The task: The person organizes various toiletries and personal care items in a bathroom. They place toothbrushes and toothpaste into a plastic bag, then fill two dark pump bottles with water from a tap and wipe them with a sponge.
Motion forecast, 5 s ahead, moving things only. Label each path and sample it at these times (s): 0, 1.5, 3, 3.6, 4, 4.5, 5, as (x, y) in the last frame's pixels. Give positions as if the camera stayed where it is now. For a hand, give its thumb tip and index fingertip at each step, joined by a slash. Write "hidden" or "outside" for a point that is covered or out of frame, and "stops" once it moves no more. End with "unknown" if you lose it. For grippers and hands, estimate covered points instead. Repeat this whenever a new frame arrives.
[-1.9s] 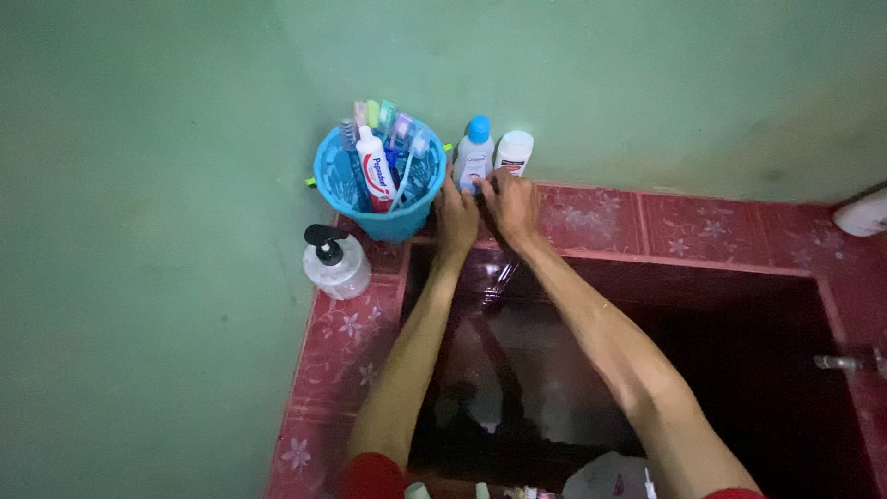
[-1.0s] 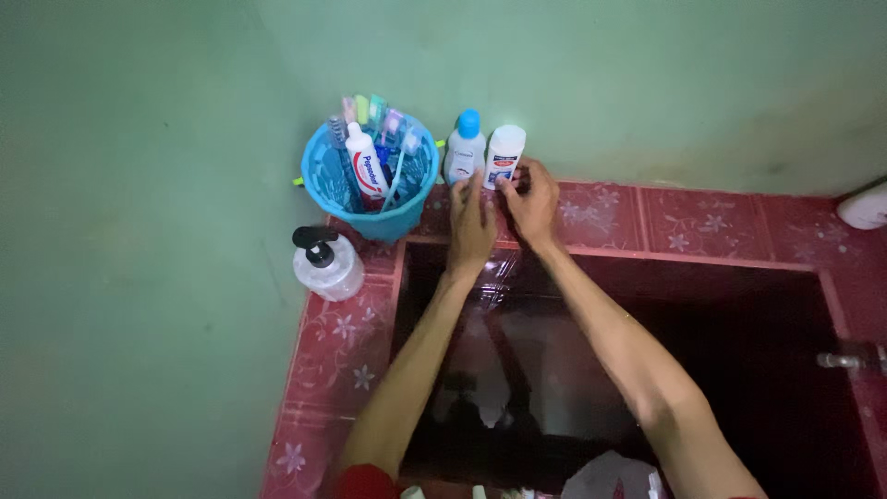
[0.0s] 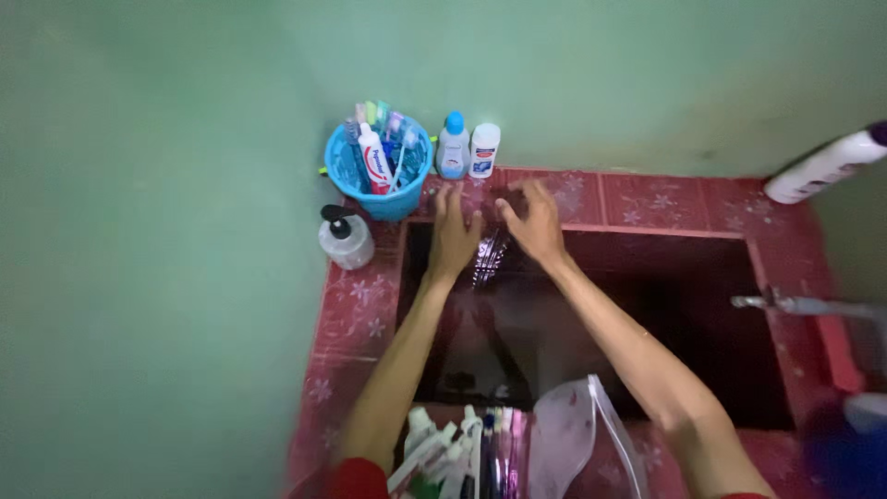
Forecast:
translucent patterned zip pouch: (582, 444) outside outside outside outside outside outside
small white and green tube: (423, 455) outside outside outside outside outside outside
left hand: (476, 214)/(456, 182) outside outside outside outside outside outside
right hand: (500, 203)/(513, 188) outside outside outside outside outside outside

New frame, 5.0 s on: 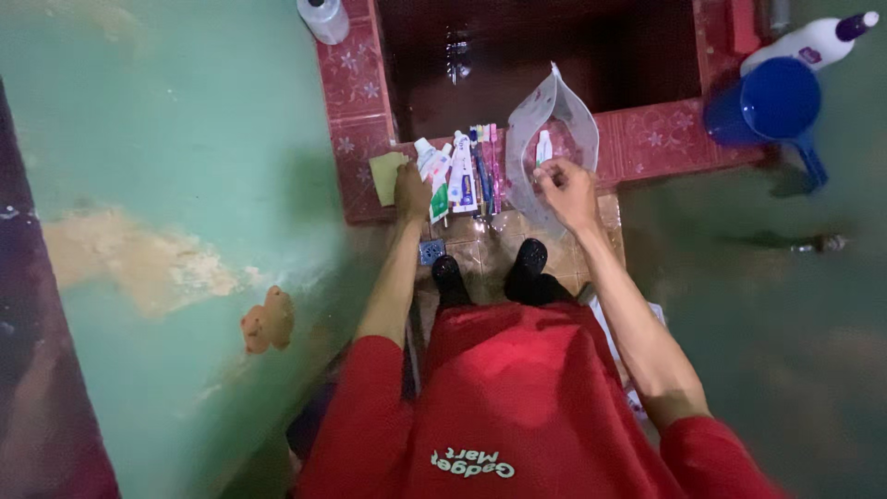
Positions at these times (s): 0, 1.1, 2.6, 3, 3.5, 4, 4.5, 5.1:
translucent patterned zip pouch: (550, 150) (587, 159) (577, 153) (616, 165) (632, 161) (596, 158) (594, 145) (594, 145)
white and red toothpaste tube: (434, 166) (565, 174) (576, 163) stops
large white and green toothpaste tube: (435, 186) (435, 186) (475, 174) (620, 160) (571, 170) (561, 166) stops
slim white tube: (456, 172) (456, 172) (456, 172) (456, 172) (456, 172) (456, 172) (491, 166) (588, 170)
left hand: (429, 176)/(416, 167) (542, 166)/(539, 164) (465, 165)/(464, 165) (606, 157)/(590, 149) (588, 162)/(581, 163) (551, 161)/(543, 164) (498, 184)/(484, 180) (579, 183)/(571, 174)
right hand: (539, 171)/(540, 171) (572, 170)/(574, 169) (574, 195)/(575, 186) (656, 165)/(658, 161) (601, 162)/(609, 151) (587, 161)/(591, 151) (608, 198)/(612, 190) (594, 202)/(600, 182)

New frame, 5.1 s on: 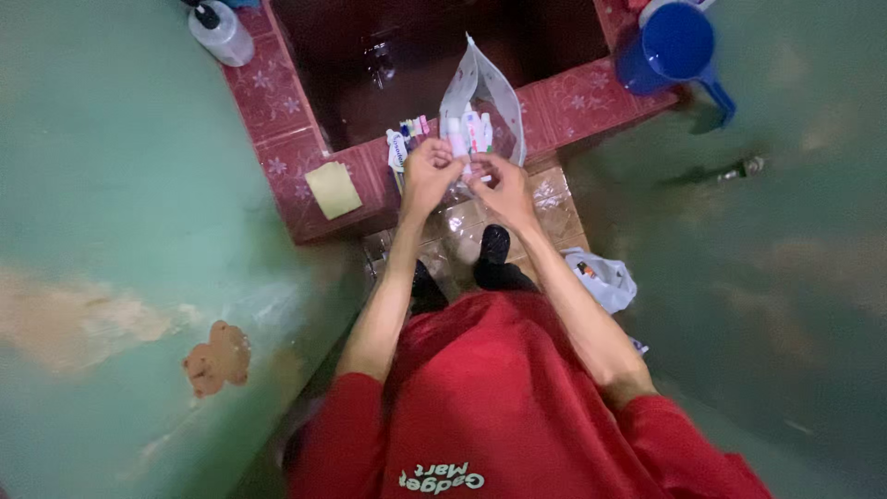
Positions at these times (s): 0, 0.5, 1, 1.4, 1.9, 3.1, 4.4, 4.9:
translucent patterned zip pouch: (481, 114) (508, 118) (499, 112) (499, 112) (499, 112) (502, 117) (491, 94) (502, 107)
slim white tube: (459, 147) (508, 120) (508, 117) (531, 106) stops
white and purple toothpaste tube: (398, 155) (398, 155) (398, 155) (411, 158) (463, 137) (513, 120) (533, 72) (533, 72)
blue razor: (426, 161) (426, 161) (426, 161) (426, 161) (426, 161) (426, 161) (475, 111) (484, 121)
left hand: (462, 161)/(454, 153) (475, 132)/(468, 122) (412, 145)/(408, 146) (402, 153)/(394, 150) (450, 135)/(449, 137) (445, 124)/(440, 132) (482, 128)/(478, 125) (462, 133)/(458, 130)
right hand: (471, 178)/(474, 157) (502, 140)/(507, 141) (493, 137)/(503, 127) (507, 139)/(508, 128) (513, 152)/(514, 139) (515, 122)/(521, 107) (486, 146)/(487, 140) (489, 141)/(495, 137)

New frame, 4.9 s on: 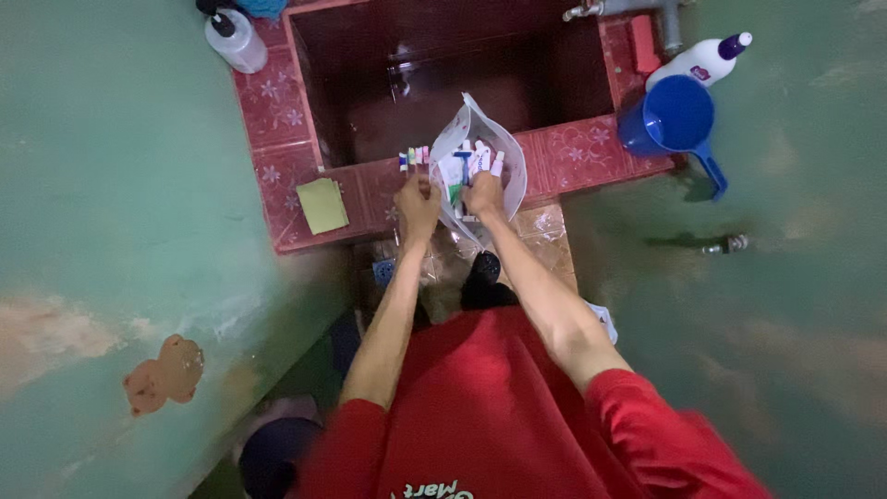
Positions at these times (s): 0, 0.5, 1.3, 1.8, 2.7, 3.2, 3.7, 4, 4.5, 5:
translucent patterned zip pouch: (477, 164) (498, 161) (498, 161) (498, 161) (498, 161) (498, 161) (498, 161) (511, 167) (494, 155) (494, 155)
blue razor: (464, 168) (486, 165) stops
blue and white toothbrush: (405, 166) (410, 177) (434, 158) (499, 177) (487, 185) stops
green and yellow toothbrush: (413, 164) (413, 164) (413, 164) (413, 164) (433, 183) (419, 168) (519, 168) (502, 180) (486, 173) (479, 172)
purple toothbrush with pale pink head: (420, 162) (420, 162) (420, 162) (420, 162) (420, 162) (420, 162) (420, 162) (420, 162) (420, 162) (437, 167)
left hand: (434, 183)/(430, 179) (413, 183)/(411, 184) (435, 182)/(435, 179) (461, 187)/(455, 179) (431, 189)/(428, 193) (434, 185)/(429, 188) (502, 184)/(504, 181) (470, 184)/(468, 184) (444, 172)/(442, 177) (451, 199)/(441, 200)
right hand: (466, 188)/(472, 185) (469, 174)/(476, 170) (492, 202)/(492, 194) (493, 182)/(496, 182) (482, 177)/(491, 175) (519, 207)/(520, 205) (515, 199)/(512, 191) (497, 203)/(502, 203) (487, 186)/(497, 181) (499, 200)/(504, 195)

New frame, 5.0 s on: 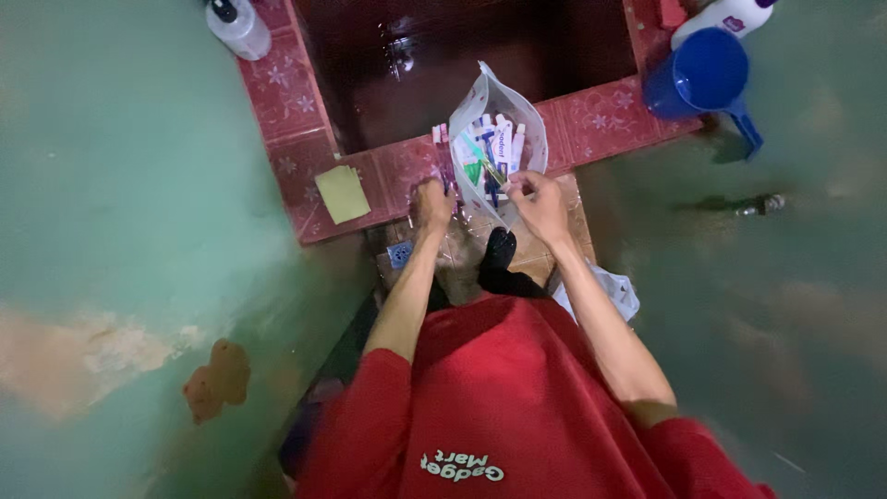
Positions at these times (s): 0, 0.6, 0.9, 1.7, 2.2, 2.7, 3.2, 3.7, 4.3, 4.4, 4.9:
purple toothbrush with pale pink head: (442, 164) (438, 167) (435, 168) (521, 131) (499, 141) (493, 147) (485, 154) stops
bright pink toothbrush: (449, 164) (449, 164) (449, 164) (449, 164) (449, 164) (449, 164) (443, 165) (525, 137) (491, 139) stops
left hand: (453, 190)/(442, 193) (437, 191)/(434, 193) (433, 194)/(430, 196) (481, 168)/(469, 161) (455, 167)/(452, 169) (444, 169)/(446, 172) (448, 188)/(439, 192) (505, 187)/(500, 178) (452, 173)/(451, 177) (450, 172)/(449, 176) (462, 172)/(460, 176)
right hand: (508, 186)/(511, 180) (512, 196)/(512, 191) (512, 195)/(510, 190) (501, 165)/(506, 171) (498, 166)/(503, 156) (491, 173)/(500, 164) (510, 178)/(504, 169) (501, 173)/(499, 166) (481, 165)/(490, 157) (486, 162)/(493, 157) (484, 149)/(491, 145)

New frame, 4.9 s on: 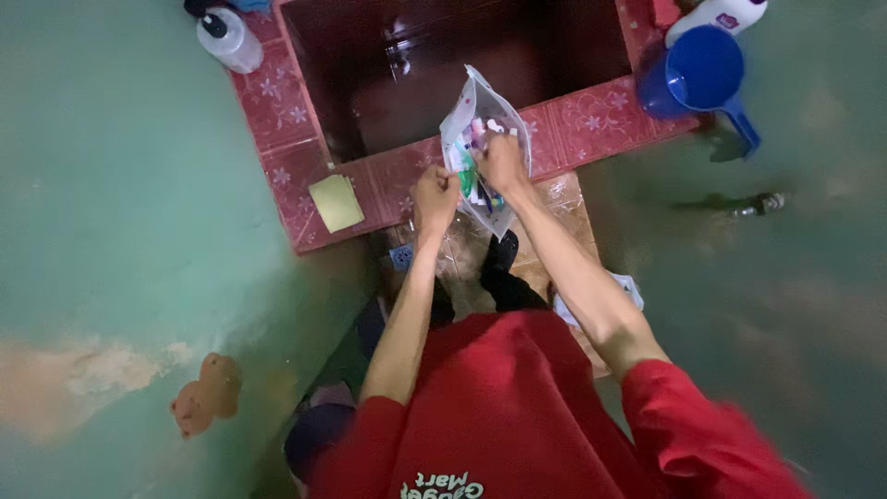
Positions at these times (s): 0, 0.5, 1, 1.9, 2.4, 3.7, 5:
translucent patterned zip pouch: (485, 150) (483, 163) (487, 176) (464, 189) (424, 172) (412, 173) (488, 185)
bright pink toothbrush: (481, 144) (480, 170) (480, 170) hidden hidden hidden hidden
left hand: (454, 175)/(452, 179) (448, 157)/(442, 163) (466, 178)/(470, 188) (398, 160)/(363, 130) (379, 154)/(376, 147) (352, 149)/(354, 147) (472, 157)/(466, 134)
right hand: (478, 152)/(486, 148) (519, 169)/(525, 173) (516, 136)/(517, 129) (501, 172)/(499, 163) (496, 152)/(499, 137) (491, 148)/(484, 138) (551, 153)/(557, 123)

